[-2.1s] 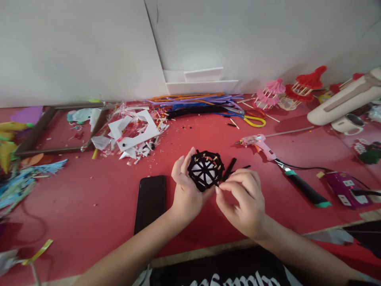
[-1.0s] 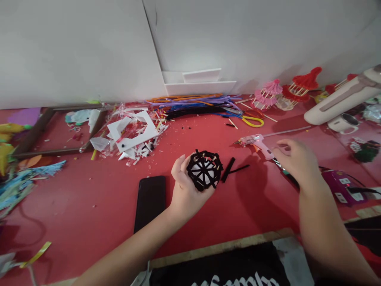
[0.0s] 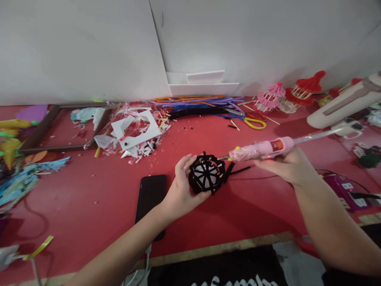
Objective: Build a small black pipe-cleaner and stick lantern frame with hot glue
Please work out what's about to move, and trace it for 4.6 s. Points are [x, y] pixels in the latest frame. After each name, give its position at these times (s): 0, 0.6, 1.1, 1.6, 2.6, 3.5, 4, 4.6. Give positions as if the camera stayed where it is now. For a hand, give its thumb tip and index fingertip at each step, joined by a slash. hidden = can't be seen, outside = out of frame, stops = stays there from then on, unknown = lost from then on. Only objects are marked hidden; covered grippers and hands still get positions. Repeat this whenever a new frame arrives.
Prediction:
pink hot glue gun: [262, 150] [228, 163] [227, 163] [226, 162] [261, 158] [256, 147] [255, 142] [259, 138]
left hand: [209, 191]/[191, 157] [207, 191]/[197, 157] [208, 191]/[198, 157] [208, 191]/[199, 157] [207, 190]/[197, 158] [207, 190]/[197, 158] [208, 190]/[193, 156] [207, 206]/[180, 160]
right hand: [253, 161]/[253, 159] [238, 168]/[240, 169] [237, 168]/[243, 168] [238, 168]/[242, 168] [265, 167]/[266, 168] unknown

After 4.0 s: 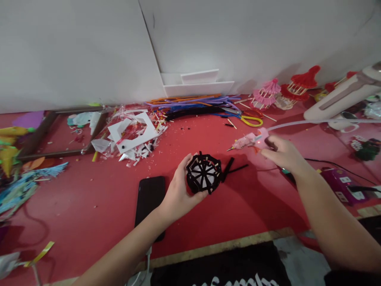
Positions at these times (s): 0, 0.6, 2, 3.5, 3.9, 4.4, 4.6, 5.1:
pink hot glue gun: [251, 141] [256, 136] [248, 129] [236, 147] stops
short black pipe-cleaner piece: [238, 168] [238, 168] [238, 168] [237, 176] [206, 163] [206, 164] [205, 168] [205, 170]
left hand: [207, 190]/[191, 156] [205, 206]/[177, 161] [296, 231]/[281, 208] [215, 185]/[210, 193] [185, 167]/[188, 169] [185, 169]/[184, 172] [185, 172]/[182, 178] [186, 173]/[181, 182]
right hand: [260, 153]/[268, 153] [254, 146]/[259, 144] [247, 141]/[252, 140] [238, 176]/[239, 176] [223, 157]/[222, 160] [224, 160]/[226, 165] [223, 163]/[227, 168] [220, 165]/[228, 170]

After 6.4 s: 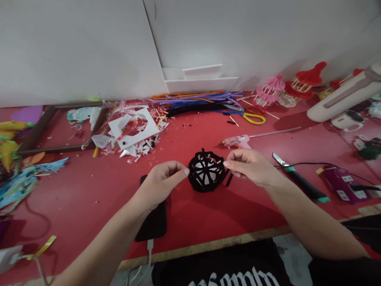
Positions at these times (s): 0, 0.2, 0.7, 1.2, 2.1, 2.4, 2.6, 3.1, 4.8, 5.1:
black pipe-cleaner lantern frame: [207, 171] [207, 171] [207, 171] [206, 168] [207, 172] [209, 172] [207, 174] [209, 176] [210, 179] [211, 180]
pink hot glue gun: [239, 142] [239, 142] [239, 142] [239, 142] [239, 142] [239, 142] [239, 142] [239, 142] [275, 164] [262, 174]
left hand: [189, 171]/[185, 178] [189, 172]/[185, 178] [190, 185]/[186, 165] [208, 194]/[192, 155] [211, 198]/[197, 154] [219, 204]/[196, 155] [221, 206]/[198, 157] [219, 195]/[200, 161] [220, 197]/[197, 163] [219, 197]/[198, 164]
right hand: [221, 163]/[230, 168] [221, 163]/[230, 168] [227, 175]/[231, 168] [222, 170]/[222, 165] [222, 182]/[218, 168] [217, 189]/[221, 179] [223, 193]/[221, 184] [225, 188]/[224, 181] [259, 170]/[257, 170] [256, 177]/[259, 183]

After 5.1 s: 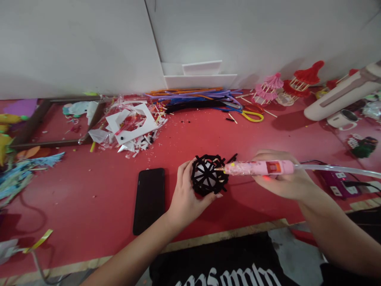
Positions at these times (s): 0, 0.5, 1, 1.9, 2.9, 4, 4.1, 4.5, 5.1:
black pipe-cleaner lantern frame: [209, 175] [213, 176] [206, 171] [209, 172] [198, 166] [205, 169] stops
pink hot glue gun: [259, 168] [262, 171] [267, 173] [269, 175] [259, 137] [237, 138] stops
short black pipe-cleaner piece: [232, 162] [232, 162] [232, 162] [232, 162] [232, 162] [242, 161] [244, 156] [209, 161] [203, 160]
left hand: [217, 192]/[196, 159] [215, 190]/[202, 161] [208, 186]/[198, 157] [210, 186]/[198, 156] [208, 180]/[185, 157] [175, 197]/[174, 170] [198, 203]/[195, 171] [196, 167]/[193, 163] [182, 163]/[183, 164]
right hand: [253, 171]/[255, 177] [260, 172]/[263, 175] [261, 173]/[268, 176] [262, 173]/[272, 179] [258, 154]/[264, 151] [246, 161]/[244, 165] [247, 157]/[246, 160] [223, 158]/[220, 162] [222, 157]/[220, 154]

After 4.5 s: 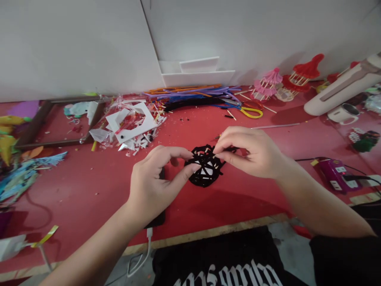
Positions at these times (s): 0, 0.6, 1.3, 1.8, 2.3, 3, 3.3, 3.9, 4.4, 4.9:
pink hot glue gun: [235, 134] [235, 134] [235, 134] [235, 134] [235, 134] [235, 134] [235, 134] [235, 134] [240, 131] [273, 138]
left hand: [193, 163]/[191, 159] [179, 159]/[181, 160] [181, 161]/[182, 165] [184, 164]/[182, 172] [184, 163]/[182, 172] [184, 164]/[182, 173] [183, 165]/[182, 172] [178, 160]/[178, 157] [219, 191]/[184, 153] [212, 169]/[197, 152]
right hand: [219, 154]/[216, 158] [219, 152]/[217, 150] [220, 152]/[226, 158] [217, 153]/[227, 162] [217, 155]/[227, 162] [218, 156]/[227, 163] [218, 157]/[227, 163] [252, 140]/[256, 137] [245, 143]/[248, 143] [254, 153]/[254, 147]

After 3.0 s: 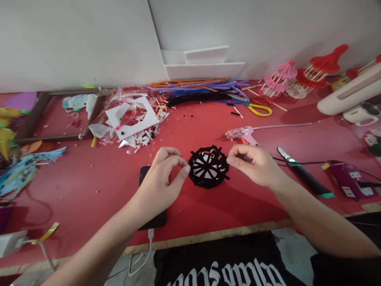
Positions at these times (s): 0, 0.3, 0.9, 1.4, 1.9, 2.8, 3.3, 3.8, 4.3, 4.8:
pink hot glue gun: [243, 134] [243, 134] [243, 134] [249, 131] [292, 143] [265, 186] [262, 186] [262, 186] [259, 185] [259, 184]
left hand: [187, 166]/[186, 174] [187, 166]/[185, 173] [182, 161]/[181, 157] [224, 195]/[187, 153] [217, 172]/[202, 152] [201, 161]/[211, 159] [212, 164]/[214, 162] stops
right hand: [225, 158]/[233, 165] [225, 159]/[233, 165] [261, 141]/[265, 137] [251, 143]/[255, 143] [264, 156]/[263, 148] [249, 183]/[248, 179] [250, 183]/[249, 180] [249, 182]/[249, 178] [249, 181]/[251, 183] [250, 182]/[257, 186]

